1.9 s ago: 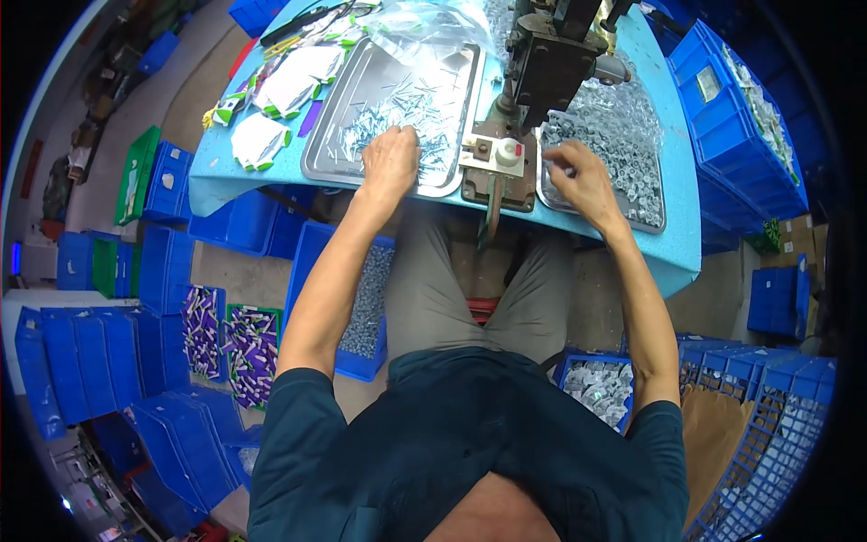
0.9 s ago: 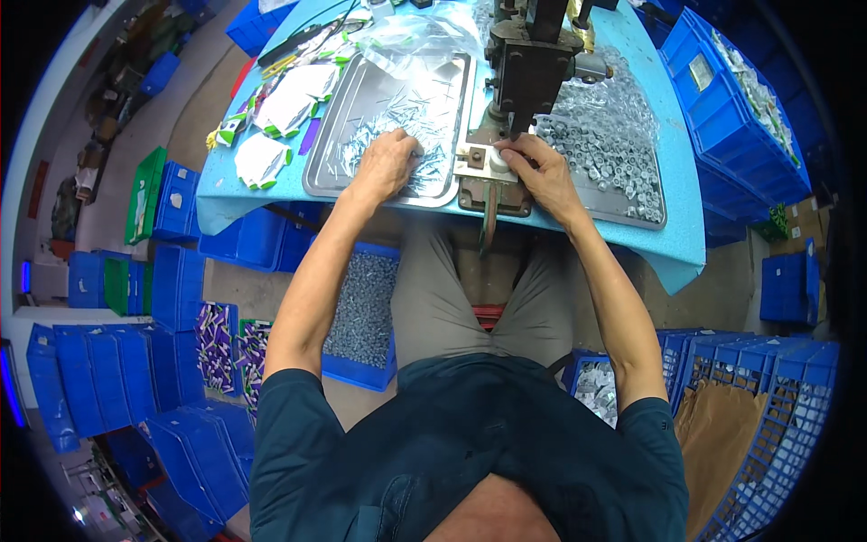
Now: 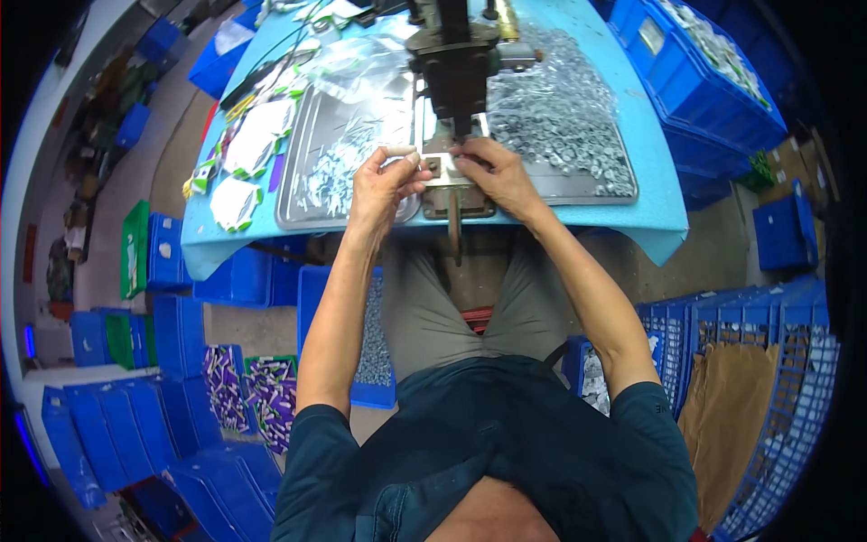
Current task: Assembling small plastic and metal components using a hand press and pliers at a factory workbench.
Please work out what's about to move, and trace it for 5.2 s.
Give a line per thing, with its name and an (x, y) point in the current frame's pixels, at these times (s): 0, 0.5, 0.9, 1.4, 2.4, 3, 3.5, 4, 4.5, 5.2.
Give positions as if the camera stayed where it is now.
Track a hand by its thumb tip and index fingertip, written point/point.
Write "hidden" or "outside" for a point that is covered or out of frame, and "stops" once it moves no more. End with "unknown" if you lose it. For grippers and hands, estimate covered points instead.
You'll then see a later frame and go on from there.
brass press lever with black knob: (504, 14) (504, 14) (504, 14) (504, 14) (515, 19) (568, 26) (504, 12) stops
small grey plastic part: (454, 154) (459, 155) (458, 156) (459, 156) (470, 153) (474, 154) hidden hidden hidden hidden
left hand: (414, 156)/(414, 151) (449, 160)/(451, 151) (453, 152)/(453, 149) (455, 151)/(455, 151) (467, 156)/(463, 154) (465, 156)/(454, 155) (361, 207)/(350, 196) (383, 180)/(378, 175) (366, 179)/(362, 174) (370, 182)/(366, 177)
right hand: (462, 163)/(459, 152) (463, 165)/(461, 153) (460, 167)/(461, 151) (459, 167)/(461, 150) outside outside (520, 174)/(516, 162) (469, 151)/(473, 147) (467, 161)/(466, 149) (468, 164)/(467, 151)

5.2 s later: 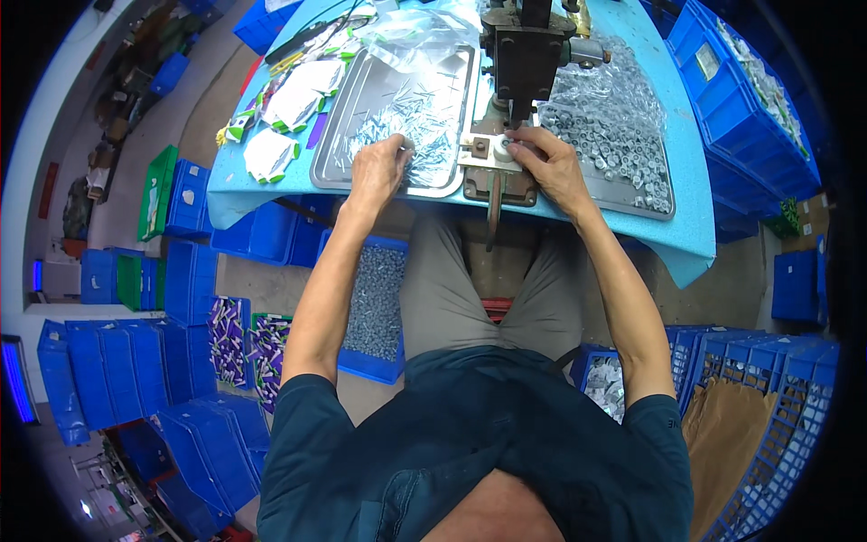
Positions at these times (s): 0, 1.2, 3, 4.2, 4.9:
brass press lever with black knob: (578, 11) (578, 11) (637, 23) outside outside
small grey plastic part: hidden hidden hidden (573, 147) (494, 150)
left hand: (410, 153)/(406, 148) (491, 132)/(492, 125) (509, 142)/(502, 138) (411, 170)/(407, 163) (392, 168)/(383, 153)

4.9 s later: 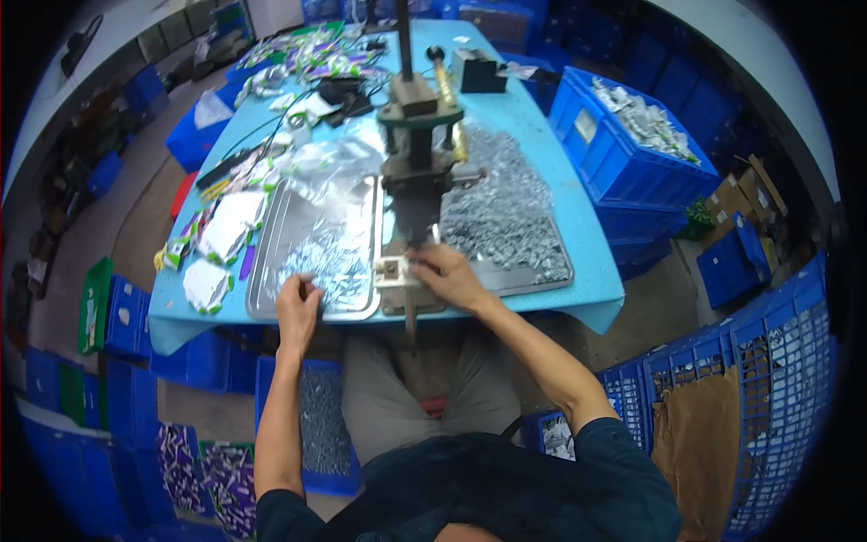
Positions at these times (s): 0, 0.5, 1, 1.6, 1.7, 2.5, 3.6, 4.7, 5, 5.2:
brass press lever with black knob: (447, 98) (447, 98) (447, 98) (447, 98) (447, 98) (474, 120) (465, 135) stops
small grey plastic part: (410, 260) (417, 255) (419, 254) (422, 250) (422, 250) (427, 245) hidden hidden hidden hidden
small grey plastic part: hidden hidden hidden hidden hidden hidden (447, 242) (419, 246) stops
left hand: (322, 287)/(314, 273) (396, 258)/(384, 244) (404, 256)/(405, 253) (419, 250)/(417, 248) (419, 251)/(417, 249) (430, 247)/(420, 243) (362, 261)/(359, 249) (351, 263)/(345, 258) (350, 263)/(345, 260) (340, 255)/(337, 252)
right hand: (418, 268)/(419, 253) (407, 276)/(406, 274) (424, 264)/(430, 248) (421, 262)/(423, 243) (421, 261)/(423, 243) outside/(482, 16) (454, 250)/(450, 243) (423, 255)/(423, 242) stops

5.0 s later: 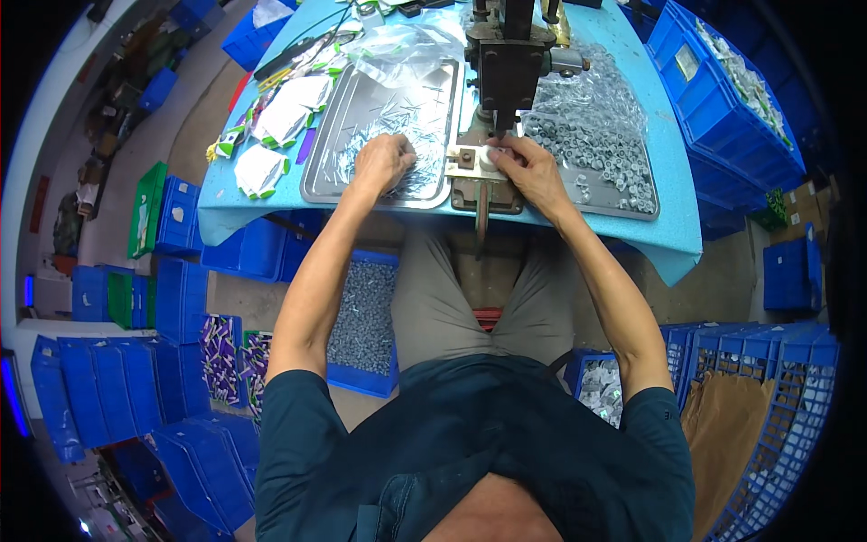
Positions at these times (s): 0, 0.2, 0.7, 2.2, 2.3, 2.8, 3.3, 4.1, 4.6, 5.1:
brass press lever with black knob: (555, 16) (555, 16) (555, 16) (555, 16) (555, 16) (555, 16) (555, 16) (555, 16) (555, 16) (598, 33)
small grey plastic part: hidden hidden hidden hidden hidden (537, 150) (493, 143) (489, 151) (492, 149) (499, 152)
left hand: (413, 159)/(407, 155) (403, 149)/(399, 145) (487, 143)/(487, 143) (485, 152)/(477, 150) (423, 181)/(419, 171) (406, 173)/(402, 166) (408, 178)/(405, 172) (472, 148)/(477, 145) (490, 146)/(486, 145) (497, 152)/(486, 148)
right hand: (494, 155)/(494, 144) (494, 159)/(493, 147) (493, 162)/(494, 146) (594, 14)/(589, 15) (588, 144)/(586, 129) (542, 155)/(540, 151) (496, 142)/(507, 142) (492, 161)/(493, 146) (490, 160)/(495, 143) (677, 2)/outside

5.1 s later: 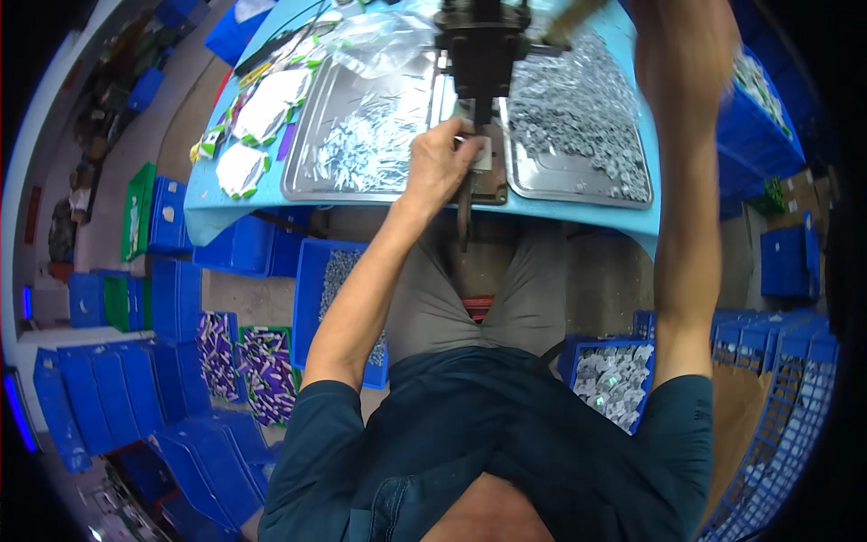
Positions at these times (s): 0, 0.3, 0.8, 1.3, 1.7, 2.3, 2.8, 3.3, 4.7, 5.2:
brass press lever with black knob: (576, 14) outside (541, 6) stops
small grey plastic part: hidden hidden hidden hidden hidden hidden hidden hidden (527, 145) (472, 138)
left hand: (479, 141)/(468, 138) (477, 139)/(465, 137) (406, 160)/(402, 151) (398, 154)/(394, 148) (453, 134)/(456, 126) (471, 136)/(469, 137) (472, 137)/(468, 137) (471, 138)/(467, 138) (387, 173)/(380, 163) (381, 152)/(382, 144)
right hand: outside outside (567, 172)/(570, 159) (485, 156)/(479, 143) (490, 167)/(476, 146) (488, 170)/(475, 145) (492, 167)/(477, 145) (493, 160)/(475, 146) (527, 151)/(529, 141) (481, 149)/(478, 135)

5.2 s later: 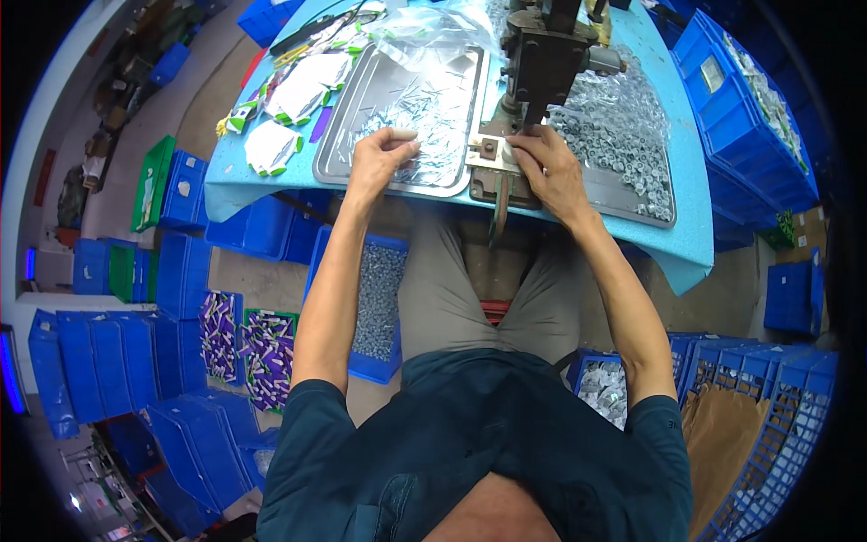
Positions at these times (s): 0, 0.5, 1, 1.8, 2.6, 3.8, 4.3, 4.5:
small grey plastic part: hidden hidden hidden hidden hidden hidden (567, 140) (521, 137)
left hand: (418, 145)/(418, 138) (492, 150)/(492, 140) (509, 139)/(508, 140) (516, 144)/(512, 141) (508, 145)/(503, 142) (433, 159)/(428, 153) (409, 142)/(414, 144) (413, 151)/(413, 143)
right hand: (519, 153)/(517, 138) (512, 154)/(513, 140) (510, 155)/(514, 138) (587, 69)/(571, 63) unknown

